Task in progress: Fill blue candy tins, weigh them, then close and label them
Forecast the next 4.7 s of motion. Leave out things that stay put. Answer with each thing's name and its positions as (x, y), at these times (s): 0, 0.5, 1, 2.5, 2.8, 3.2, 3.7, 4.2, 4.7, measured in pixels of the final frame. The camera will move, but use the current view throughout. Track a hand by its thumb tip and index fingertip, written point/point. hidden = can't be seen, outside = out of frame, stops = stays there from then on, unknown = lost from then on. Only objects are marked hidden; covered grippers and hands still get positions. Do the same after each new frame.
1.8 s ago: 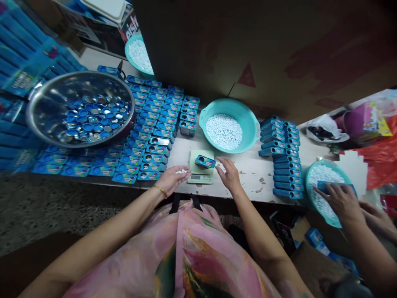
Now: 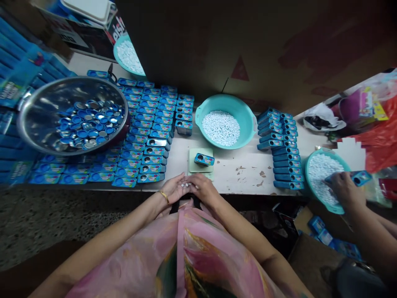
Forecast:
blue candy tin: (204, 160) (204, 160) (204, 160) (204, 160) (204, 160) (189, 142) (183, 132) stops
blue candy tin: (270, 145) (270, 145) (270, 145) (270, 145) (270, 145) (270, 145) (273, 139) (244, 158) (203, 161)
handful of white candies: (185, 185) (178, 179) (175, 185) (180, 193) (180, 189) (166, 188) (169, 181) (173, 188) (168, 191)
left hand: (185, 174)/(190, 176) (178, 173)/(184, 172) (175, 186)/(176, 178) (183, 199)/(188, 185) (180, 183)/(186, 181) (169, 184)/(171, 180) (172, 179)/(175, 174) (178, 182)/(180, 179) (172, 186)/(175, 182)
right hand: (192, 185)/(187, 183) (210, 164)/(205, 160) (233, 166)/(230, 162) (186, 198)/(185, 198) (189, 185)/(184, 178) (193, 145)/(190, 137) (266, 141)/(269, 138) (250, 161)/(247, 161) (211, 165)/(209, 161)

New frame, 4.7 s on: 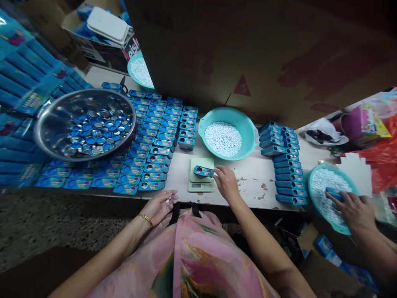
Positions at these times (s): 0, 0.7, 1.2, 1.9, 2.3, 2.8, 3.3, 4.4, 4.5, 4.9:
blue candy tin: (204, 171) (204, 171) (204, 171) (196, 173) (202, 174) (205, 172) (205, 172) (205, 172) (205, 172) (195, 177)
handful of white candies: (169, 200) (169, 200) (173, 197) (182, 176) (187, 175) (178, 185) (180, 202) (178, 192) (179, 187) (180, 180)
left hand: (172, 196)/(176, 192) (171, 195)/(175, 192) (174, 192)/(179, 189) (180, 167)/(187, 167) (186, 168)/(192, 168) (179, 179)/(182, 175) (182, 202)/(187, 194) (181, 189)/(184, 184) (180, 182)/(184, 178) (181, 172)/(184, 171)
right hand: (212, 176)/(211, 171) (219, 185)/(219, 176) (214, 181)/(217, 170) (194, 184)/(188, 176) (196, 185)/(190, 176) (208, 176)/(210, 168) (192, 206)/(187, 201) (211, 182)/(218, 171) (209, 178)/(212, 168) (204, 184)/(201, 173)

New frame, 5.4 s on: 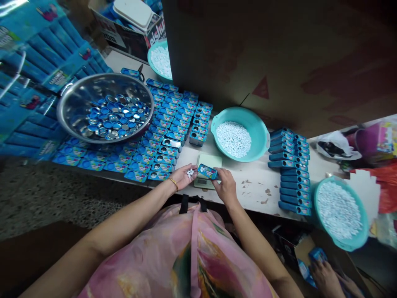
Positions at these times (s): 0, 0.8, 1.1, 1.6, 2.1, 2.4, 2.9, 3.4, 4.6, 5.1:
blue candy tin: (208, 172) (197, 143) stops
blue candy tin: (280, 164) (280, 164) (282, 163) (213, 172) (215, 168) stops
handful of white candies: (190, 173) (175, 179) (181, 183) (184, 186) (184, 195) (183, 193) (194, 189) (189, 189) (191, 189) hidden
left hand: (192, 165)/(196, 166) (178, 175)/(180, 174) (185, 178)/(187, 177) (188, 179)/(190, 180) (187, 191)/(191, 186) (186, 196)/(190, 189) (197, 186)/(202, 179) (194, 185)/(199, 179) (192, 182)/(199, 180) (184, 181)/(193, 185)
right hand: (214, 180)/(214, 170) (272, 169)/(272, 163) (284, 166)/(283, 164) (218, 177)/(214, 176) (192, 197)/(189, 189) (182, 202)/(183, 193) (206, 182)/(203, 180) (214, 175)/(209, 171) (207, 184)/(202, 178) (190, 199)/(188, 199)

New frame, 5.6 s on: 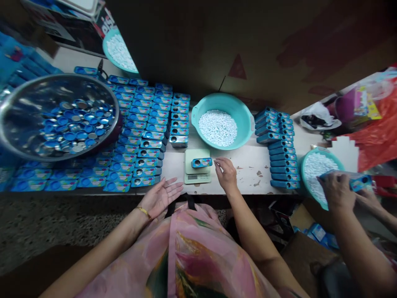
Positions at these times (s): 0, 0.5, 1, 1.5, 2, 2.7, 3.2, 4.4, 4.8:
few white candies: hidden hidden hidden (229, 132) (208, 153) (169, 192) (162, 195) (179, 198) hidden
left hand: (166, 181)/(176, 180) (168, 183)/(173, 180) (163, 186)/(169, 182) (170, 189)/(175, 185) (189, 179)/(192, 178) (170, 182)/(176, 182) (162, 187)/(168, 186) (177, 187)/(185, 186) (172, 187)/(183, 187)
right hand: (217, 165)/(213, 161) (268, 133)/(268, 130) (221, 145)/(221, 137) (227, 132)/(224, 130) (193, 187)/(190, 188) (199, 164)/(194, 160) (213, 164)/(210, 162) (197, 184)/(189, 182) (190, 193)/(186, 193)

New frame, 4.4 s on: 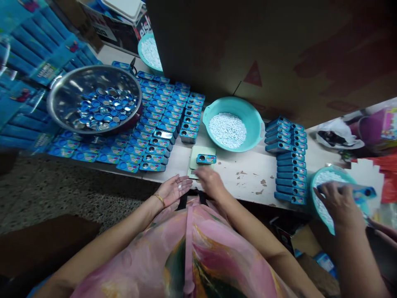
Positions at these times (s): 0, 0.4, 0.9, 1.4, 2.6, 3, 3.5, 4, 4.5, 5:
left hand: (180, 176)/(187, 177) (176, 175)/(186, 177) (176, 176)/(184, 177) (177, 175)/(181, 174) (175, 174)/(180, 171) (169, 178)/(174, 176) (169, 177)/(173, 176) (182, 172)/(188, 172) (180, 174)/(185, 173) (176, 175)/(180, 174)
right hand: (199, 177)/(192, 173) (191, 183)/(187, 183) (214, 157)/(211, 153) (239, 144)/(238, 141) (243, 140)/(241, 138) (204, 157)/(202, 155) (222, 155)/(220, 151) (204, 165)/(200, 162) (209, 159)/(205, 157) (217, 159)/(214, 157)

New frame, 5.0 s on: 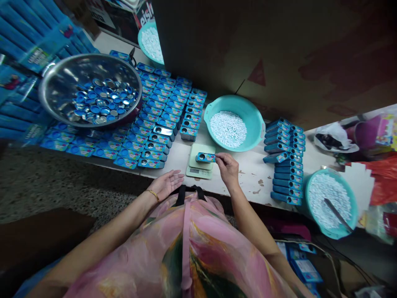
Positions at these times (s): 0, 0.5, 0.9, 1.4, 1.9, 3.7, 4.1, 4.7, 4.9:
left hand: (175, 172)/(180, 172) (174, 172)/(179, 171) (171, 173)/(175, 171) (170, 171)/(175, 170) (163, 169)/(168, 169) (167, 185)/(172, 182) (171, 184)/(176, 181) (166, 184)/(170, 181) (166, 182)/(170, 179)
right hand: (218, 158)/(215, 156) (215, 156)/(211, 152) (242, 151)/(239, 148) (208, 162)/(210, 148) (205, 164)/(203, 150) (235, 139)/(232, 137) unknown

